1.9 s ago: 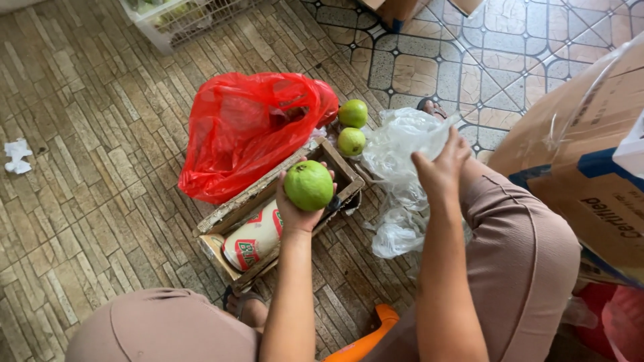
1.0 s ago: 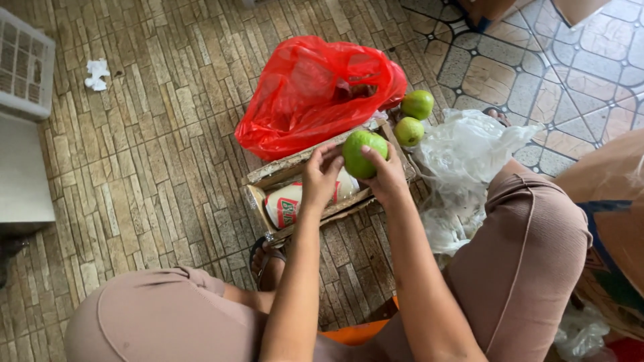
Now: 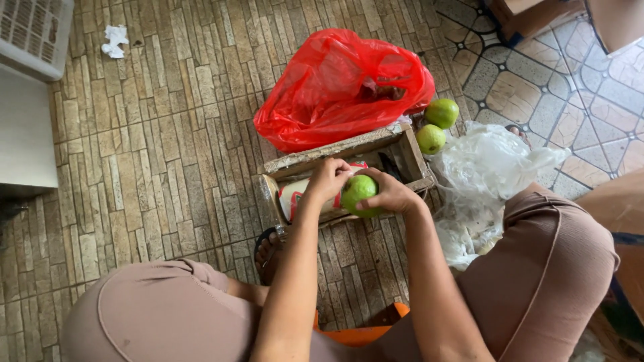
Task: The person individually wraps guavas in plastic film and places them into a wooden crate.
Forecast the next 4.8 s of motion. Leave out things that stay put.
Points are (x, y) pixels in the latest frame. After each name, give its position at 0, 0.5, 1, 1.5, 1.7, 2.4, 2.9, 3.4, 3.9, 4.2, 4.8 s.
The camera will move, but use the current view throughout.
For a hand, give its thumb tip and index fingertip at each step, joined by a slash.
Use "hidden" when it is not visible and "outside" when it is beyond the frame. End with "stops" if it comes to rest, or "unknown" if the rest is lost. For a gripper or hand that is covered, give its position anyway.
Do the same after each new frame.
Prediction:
large green guava: (360, 194) (355, 176) (366, 167) (370, 160) (358, 169) (337, 192) (326, 192) (324, 179) (326, 189) (320, 189) (330, 182)
left hand: (352, 174)/(354, 171) (313, 201)/(309, 198) (297, 180)/(296, 180) (305, 158)/(305, 164) (345, 181)/(340, 153) (338, 137)/(341, 137) (348, 145)/(355, 143) (353, 210)/(357, 212) (359, 239)/(361, 229) (332, 226)/(339, 187) (332, 165)/(330, 173)
right hand: (356, 211)/(353, 178) (346, 186)/(350, 158) (358, 172)/(365, 145) (362, 169)/(368, 132) (349, 184)/(351, 141) (337, 185)/(341, 170) (328, 179)/(334, 179) (372, 166)/(342, 178) (333, 167)/(326, 188) (325, 170)/(320, 182) (350, 156)/(333, 169)

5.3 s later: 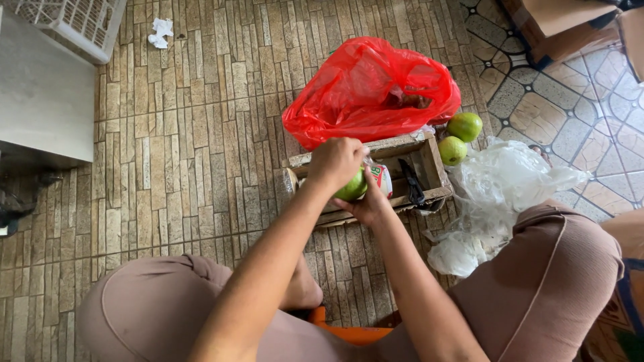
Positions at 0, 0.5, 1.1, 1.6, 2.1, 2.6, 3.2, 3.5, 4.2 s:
large green guava: (351, 184) (348, 185) (347, 184) (353, 186) (349, 184) (352, 188) (348, 191) (351, 197) (354, 203)
left hand: (362, 152)/(362, 163) (370, 222)/(372, 215) (376, 198)/(354, 201) (349, 159)/(335, 185) (351, 164)/(335, 187) (354, 189)/(340, 184) (327, 173)/(331, 189) (353, 179)/(343, 187) (369, 214)/(338, 190)
right hand: (365, 160)/(356, 173) (358, 166)/(350, 179) (354, 166)/(349, 179) (352, 179)/(370, 172) (377, 176)/(368, 203) (376, 163)/(364, 174) (355, 181)/(363, 172) (356, 188)/(363, 173) (354, 195)/(359, 187)

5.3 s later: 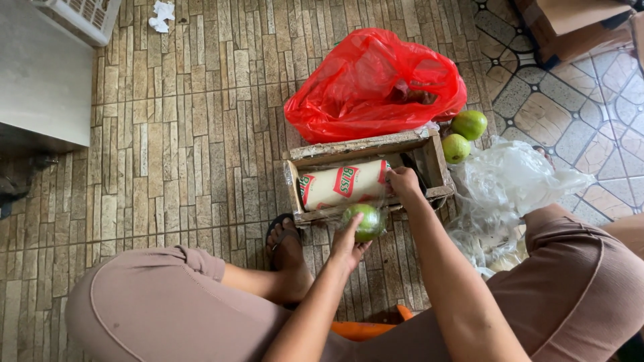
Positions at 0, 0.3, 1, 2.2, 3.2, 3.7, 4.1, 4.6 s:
large green guava: (362, 221) (367, 229) (368, 228) (366, 225) (404, 224) (363, 166) (368, 157) (376, 159)
black knife: (415, 173) (413, 174) (424, 173) (429, 185) (421, 179) (438, 181) stops
left hand: (361, 210)/(355, 222) (363, 216)/(359, 226) (367, 215)/(361, 225) (367, 212)/(356, 222) (415, 239)/(406, 199) (344, 158)/(343, 162) (354, 157)/(351, 157) (385, 158)/(374, 137)
right hand: (389, 173)/(389, 174) (390, 169)/(391, 172) (418, 188)/(417, 171) (438, 191)/(431, 184) (422, 197)/(413, 179) (410, 158)/(405, 139) (368, 168)/(369, 153) (360, 179)/(383, 139)

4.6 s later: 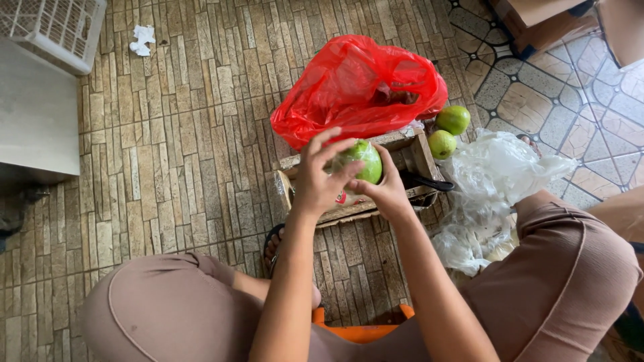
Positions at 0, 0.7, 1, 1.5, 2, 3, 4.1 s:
large green guava: (358, 164) (354, 171) (352, 173) (353, 174) (349, 179) (353, 177) (384, 157)
left hand: (365, 163)/(353, 143) (346, 170)/(343, 165) (348, 149)/(343, 152) (359, 168)/(344, 159) (344, 123)/(335, 127) (354, 147)/(351, 148) (378, 162)/(356, 165)
right hand: (343, 185)/(364, 143) (340, 195)/(357, 149) (342, 198)/(356, 152) (336, 198)/(355, 148) (336, 206)/(353, 151) (346, 206)/(376, 139) (412, 151)/(389, 148)

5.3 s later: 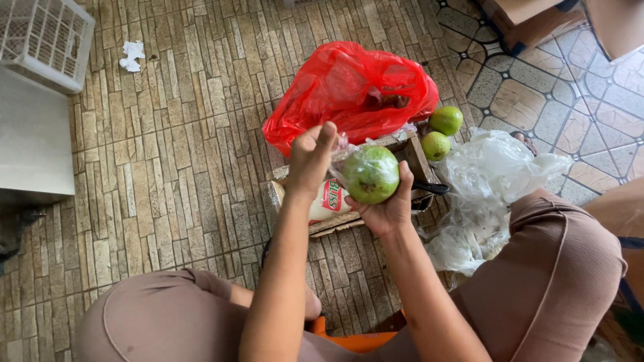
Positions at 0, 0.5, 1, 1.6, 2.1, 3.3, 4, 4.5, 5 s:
large green guava: (370, 174) (371, 171) (358, 185) (360, 196) (371, 187) (433, 176) (479, 171) (618, 230) outside
left hand: (334, 126)/(342, 145) (348, 145)/(345, 148) (346, 116)/(343, 124) (364, 152)/(355, 153) (356, 155)/(358, 163) (451, 186)/(422, 151) (490, 217)/(473, 125) (551, 274)/(562, 184) (538, 309)/(569, 262)
right hand: (405, 160)/(366, 160) (410, 161)/(374, 160) (381, 186)/(362, 153) (383, 214)/(358, 159) (410, 185)/(361, 152) (474, 188)/(472, 148) (533, 164)/(511, 149) outside/(642, 206) outside

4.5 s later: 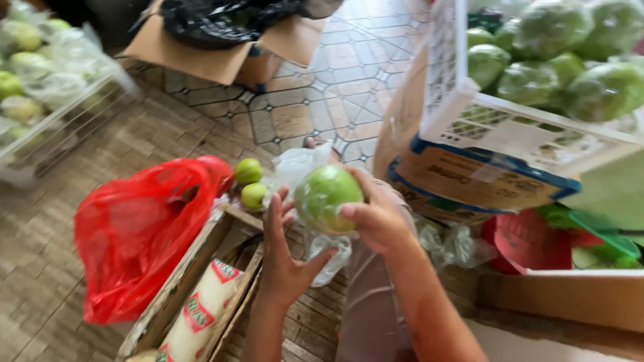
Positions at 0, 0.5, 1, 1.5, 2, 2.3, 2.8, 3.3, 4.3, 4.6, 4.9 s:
large green guava: (328, 199) outside (478, 19) (481, 11) hidden hidden hidden hidden hidden hidden hidden
guava in a white plastic bag: hidden hidden hidden hidden hidden hidden (197, 195) (179, 187) (194, 224) (190, 227) (199, 236)
red plastic bag: (146, 231) (146, 231) (146, 231) (146, 231) (146, 231) (146, 231) (168, 229) (154, 217) (130, 222) stops
left hand: (333, 251)/(275, 200) (364, 268)/(349, 224) (339, 266)/(326, 228) (332, 258)/(322, 225) (288, 233)/(285, 229) (181, 229)/(184, 228) (190, 227)/(163, 208) (175, 219)/(147, 209) (168, 215)/(168, 216) (173, 231)/(177, 238) (173, 245)/(183, 254)
right hand: (341, 210)/(332, 172) outside (459, 16)/(483, 14) outside unknown

